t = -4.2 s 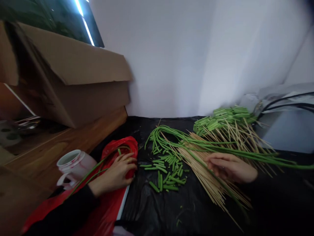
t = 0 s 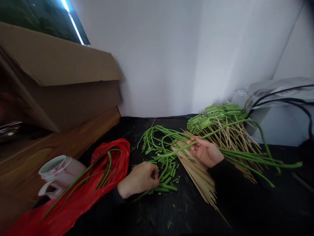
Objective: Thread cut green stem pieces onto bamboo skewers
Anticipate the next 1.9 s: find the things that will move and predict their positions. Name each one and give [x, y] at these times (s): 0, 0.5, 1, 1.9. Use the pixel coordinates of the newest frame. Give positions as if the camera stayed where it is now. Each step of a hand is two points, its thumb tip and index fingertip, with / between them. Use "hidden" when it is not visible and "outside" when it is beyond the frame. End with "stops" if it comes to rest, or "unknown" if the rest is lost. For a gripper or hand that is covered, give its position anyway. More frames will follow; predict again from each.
long green garlic stem: [221, 129] [219, 128] [213, 133] [209, 137]
thin green stem tip with bud: [147, 191] [139, 177] [132, 166] hidden
left hand: [156, 179]/[156, 181] [164, 151]/[166, 159] [172, 169]/[173, 175] [155, 147]/[154, 150]
right hand: [196, 139]/[194, 140] [198, 140]/[196, 140] [187, 144]/[187, 145] [176, 148]/[177, 150]

